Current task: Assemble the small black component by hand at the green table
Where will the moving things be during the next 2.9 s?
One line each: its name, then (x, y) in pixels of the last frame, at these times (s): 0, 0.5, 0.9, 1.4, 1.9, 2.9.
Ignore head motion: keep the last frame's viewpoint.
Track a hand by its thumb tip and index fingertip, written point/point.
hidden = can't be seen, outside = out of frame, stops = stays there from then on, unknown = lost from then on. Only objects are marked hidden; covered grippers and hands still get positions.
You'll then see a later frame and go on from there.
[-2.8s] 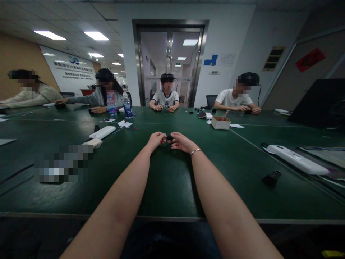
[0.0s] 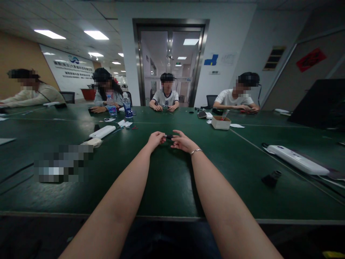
tiny white piece: hidden (166, 136) (166, 137) (166, 138) (160, 141) (145, 148)
left hand: (166, 134)/(165, 136) (165, 134)/(165, 136) (166, 135)/(165, 138) (166, 133)/(166, 137) (168, 135)/(166, 138) (148, 144)/(146, 145)
right hand: (172, 137)/(173, 132) (171, 136)/(171, 135) (172, 139)/(170, 137) (171, 138)/(170, 137) (171, 138)/(171, 137) (185, 140)/(182, 136)

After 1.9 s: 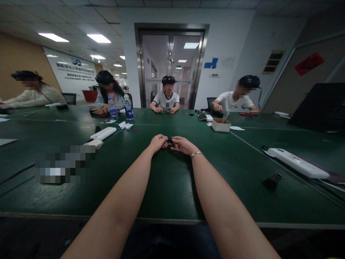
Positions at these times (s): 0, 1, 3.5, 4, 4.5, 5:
small black plastic component: (170, 142) hidden (63, 187) stops
small black plastic component: (272, 182) (272, 182) (173, 138) (172, 139) (173, 133) (171, 138)
tiny white piece: (160, 143) (145, 149) hidden hidden hidden hidden
left hand: (168, 137)/(167, 140) (148, 146)/(147, 147) unknown
right hand: (171, 140)/(171, 139) (185, 142)/(183, 138) (169, 141)/(170, 141) (168, 142)/(169, 141) (169, 141)/(168, 138) (171, 141)/(170, 140)

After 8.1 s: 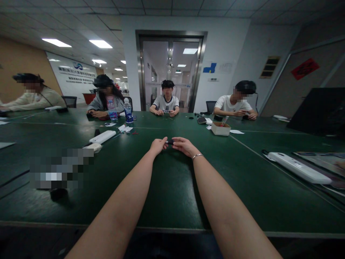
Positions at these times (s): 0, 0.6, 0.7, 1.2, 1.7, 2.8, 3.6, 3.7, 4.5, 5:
left hand: (167, 137)/(167, 146) (166, 136)/(167, 146) (166, 136)/(167, 146) (164, 136)/(166, 145) (170, 142)/(169, 142) (170, 144)/(169, 141) (167, 139)/(169, 142) (166, 139)/(169, 142) (169, 141)/(173, 140) (167, 140)/(170, 140)

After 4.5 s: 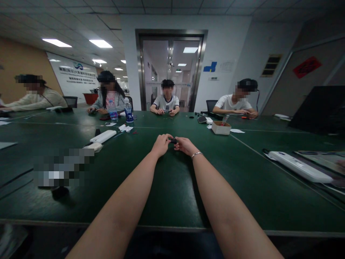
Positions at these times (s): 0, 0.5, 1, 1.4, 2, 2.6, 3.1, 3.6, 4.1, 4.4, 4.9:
left hand: (170, 141)/(173, 139) (167, 139)/(170, 140) (166, 140)/(168, 139) (167, 138)/(167, 145) (167, 138)/(168, 147) (167, 137)/(166, 150) (170, 139)/(169, 143) (169, 139)/(169, 147) stops

